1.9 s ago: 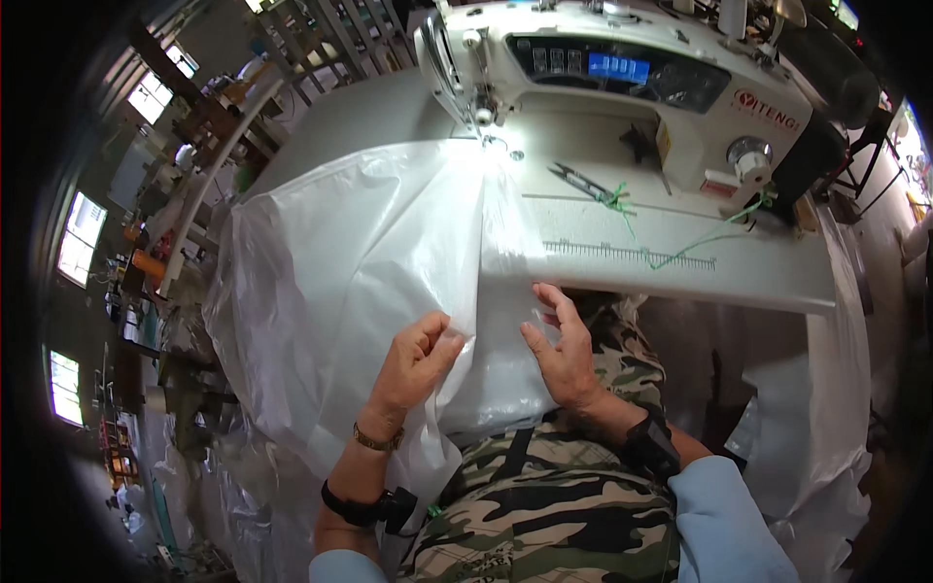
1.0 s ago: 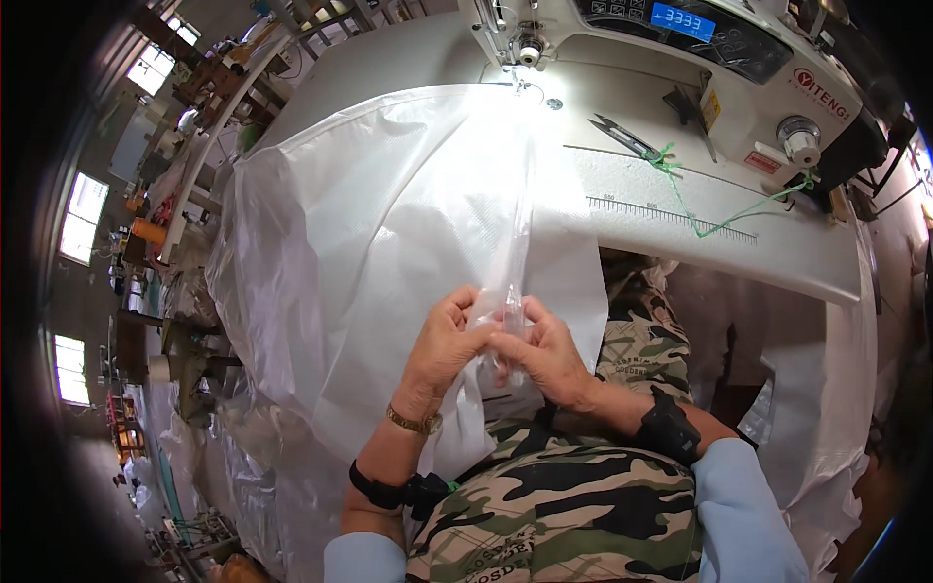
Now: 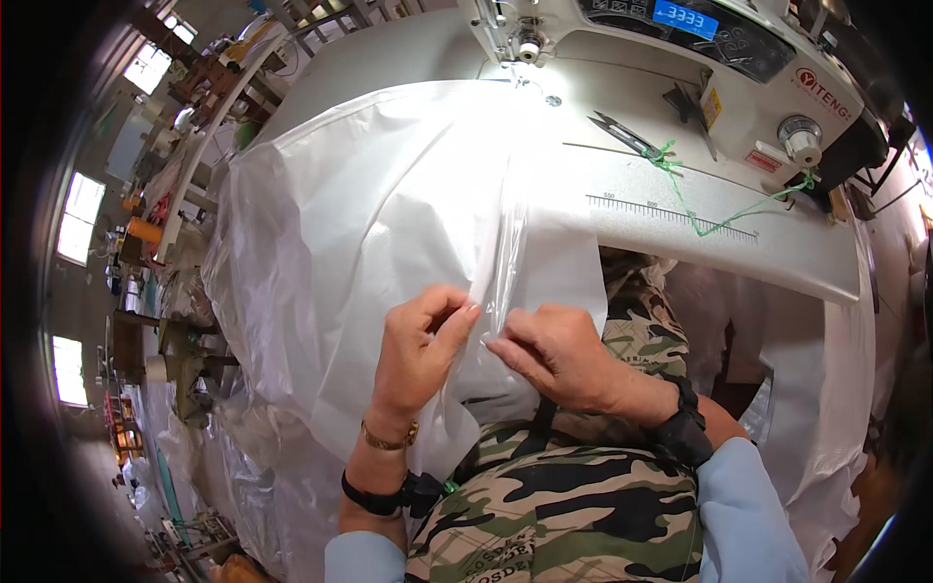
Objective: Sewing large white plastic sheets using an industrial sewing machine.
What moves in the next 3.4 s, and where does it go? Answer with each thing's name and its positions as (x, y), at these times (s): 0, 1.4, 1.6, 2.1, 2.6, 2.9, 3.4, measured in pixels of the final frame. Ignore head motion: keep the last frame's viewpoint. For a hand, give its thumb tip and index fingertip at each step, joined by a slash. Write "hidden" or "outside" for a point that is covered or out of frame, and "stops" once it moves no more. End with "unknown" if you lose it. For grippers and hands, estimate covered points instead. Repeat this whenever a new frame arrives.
large white plastic sheet: (405, 248) (401, 232) (400, 234) (402, 243) (386, 251) (382, 244) (385, 216)
left hand: (467, 305)/(463, 309) (478, 296)/(470, 298) (473, 298)/(463, 298) (486, 307)/(474, 304) (502, 310)/(484, 319) (500, 312)/(495, 323) (425, 293)/(419, 307)
right hand: (494, 349)/(516, 347) (449, 346)/(445, 330) (444, 342)/(441, 327) (599, 294)/(617, 283) (551, 379)/(569, 375) (489, 413)/(510, 402) (509, 277)/(514, 266)

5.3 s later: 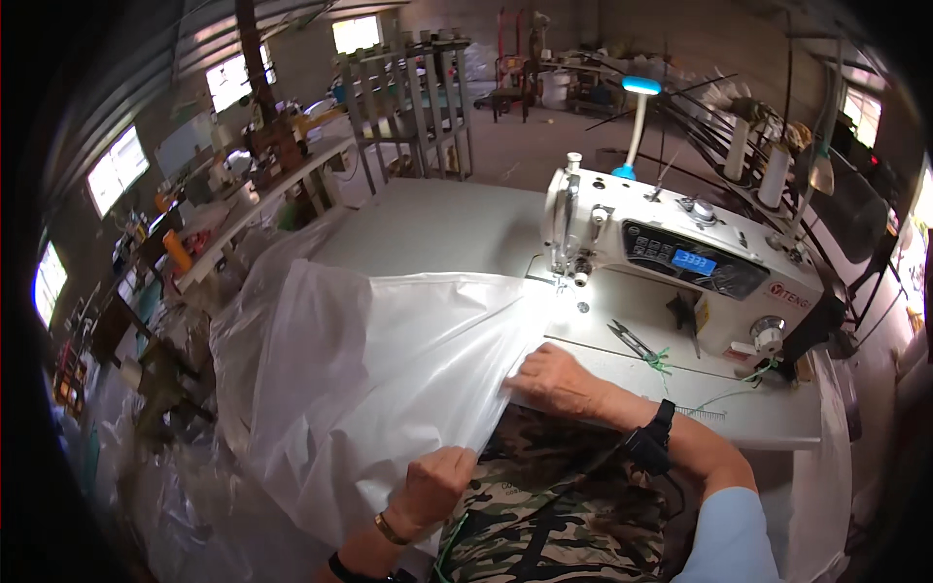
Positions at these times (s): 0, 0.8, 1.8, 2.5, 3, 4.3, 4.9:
large white plastic sheet: (382, 386) (414, 379) (410, 388) (416, 380) (431, 376) (431, 390) (419, 388)
left hand: (464, 469)/(461, 471) (469, 466)/(471, 461) (493, 468)/(491, 443) (490, 452)/(488, 448) (473, 458)/(479, 432) (520, 465)/(527, 445) (527, 447)/(533, 428)
right hand: (525, 393)/(511, 383) (549, 325)/(550, 318) (546, 324)/(547, 318) (551, 322)/(550, 320) (543, 315)/(546, 311) (543, 333)/(559, 320) (548, 326)/(557, 310)

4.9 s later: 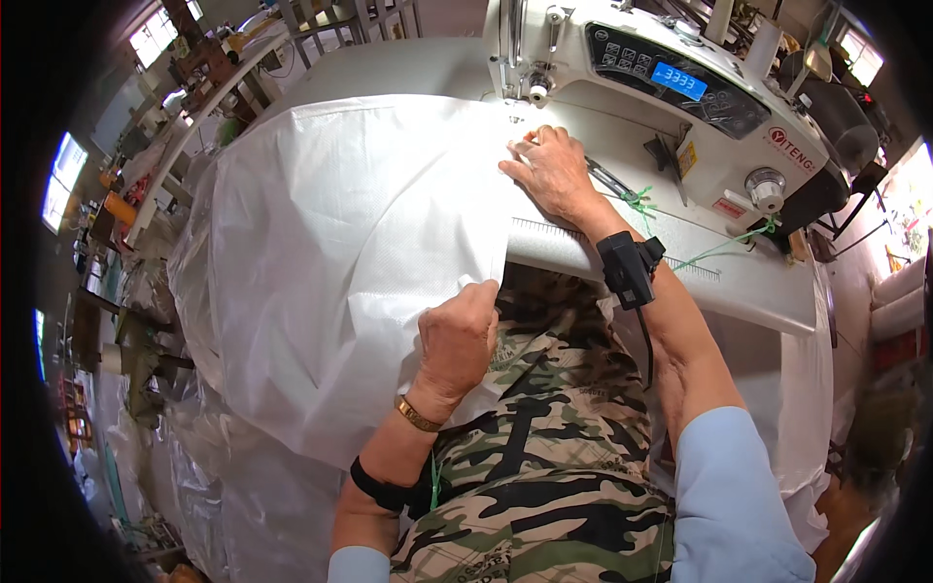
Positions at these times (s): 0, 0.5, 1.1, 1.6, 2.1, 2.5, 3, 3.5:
large white plastic sheet: (357, 255) (368, 221) (366, 191) (349, 224) (368, 211) (367, 209) (413, 224) (400, 218)
left hand: (489, 311)/(494, 286) (488, 242)/(486, 248) (506, 172)/(501, 161) (374, 188)/(380, 169) (373, 177)/(386, 166) (370, 177)/(386, 167) (347, 198)/(353, 207) (365, 191)/(374, 177)
right hand: (504, 167)/(514, 151) (516, 162)/(512, 156) (516, 157)/(515, 149) (501, 188)/(507, 175) (394, 346)/(399, 345) (431, 308)/(441, 314) (481, 369)/(472, 378) (587, 359)/(593, 363)

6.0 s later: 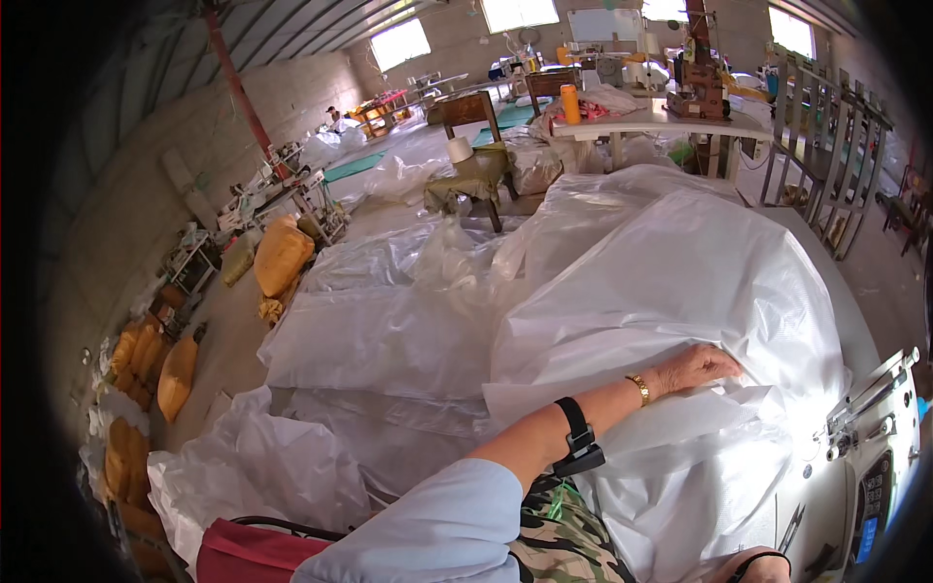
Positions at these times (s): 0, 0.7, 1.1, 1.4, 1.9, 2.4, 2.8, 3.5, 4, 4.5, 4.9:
large white plastic sheet: (671, 343) (667, 335) (676, 347) (679, 352) (717, 395) (706, 387) (683, 381) (687, 404) (689, 439) (688, 424) (681, 448)
left hand: (731, 374)/(737, 374) (729, 370)/(734, 370) (727, 377)/(733, 376) (719, 365)/(727, 364) (728, 365)/(738, 363) (641, 422)/(664, 387) (568, 418)/(582, 394) (588, 304)/(608, 281) (604, 458)/(608, 446) (651, 402)/(651, 402) (610, 474)/(606, 465)

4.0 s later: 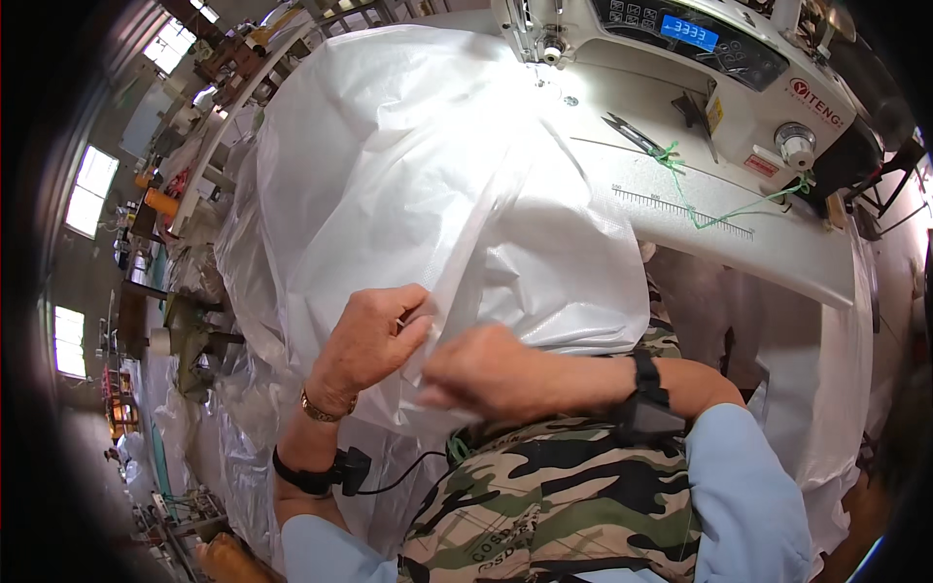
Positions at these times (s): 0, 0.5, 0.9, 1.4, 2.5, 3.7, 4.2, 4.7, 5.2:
large white plastic sheet: (445, 219) (425, 215) (439, 230) (442, 238) (441, 238) (395, 241) (389, 246) (395, 177) (379, 185)
left hand: (427, 323)/(416, 315) (363, 249)/(366, 249) (440, 323)/(429, 324) (471, 354)/(462, 357) (477, 323)/(475, 336) (505, 325)/(493, 336) (494, 331)/(490, 343) (381, 288)/(382, 289) (430, 337)/(436, 329)
right hand: (430, 384)/(437, 366) (486, 198)/(490, 190) (497, 378)/(496, 384) (484, 401)/(506, 389) (506, 301)/(501, 308) (566, 350)/(585, 347) (493, 409)/(506, 395) (452, 288)/(454, 254) (435, 322)/(433, 312)

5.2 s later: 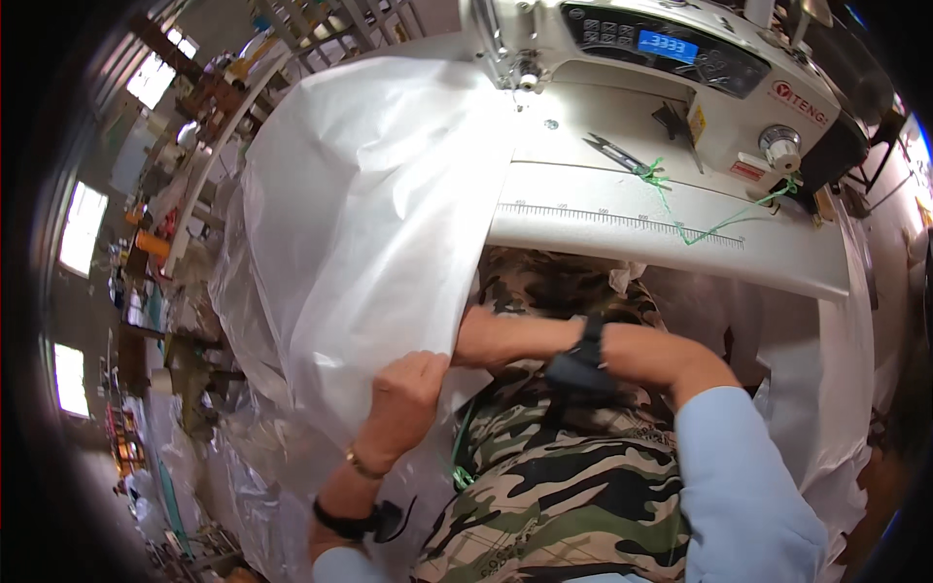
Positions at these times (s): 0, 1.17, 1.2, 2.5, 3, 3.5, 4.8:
large white plastic sheet: (372, 226) (364, 264) (364, 265) (386, 203) (383, 181) (379, 193) (430, 234)
left hand: (434, 375)/(439, 367) (453, 349)/(453, 339) (451, 351)/(451, 339) (507, 319)/(495, 323) (505, 202)/(492, 208) (521, 172)/(509, 150) (388, 189)/(399, 179)
right hand: (438, 357)/(435, 347) (501, 255)/(495, 252) (499, 253)/(496, 248) (515, 189)/(527, 147) (514, 192)/(522, 145) (531, 172)/(525, 142) (634, 332)/(630, 339)

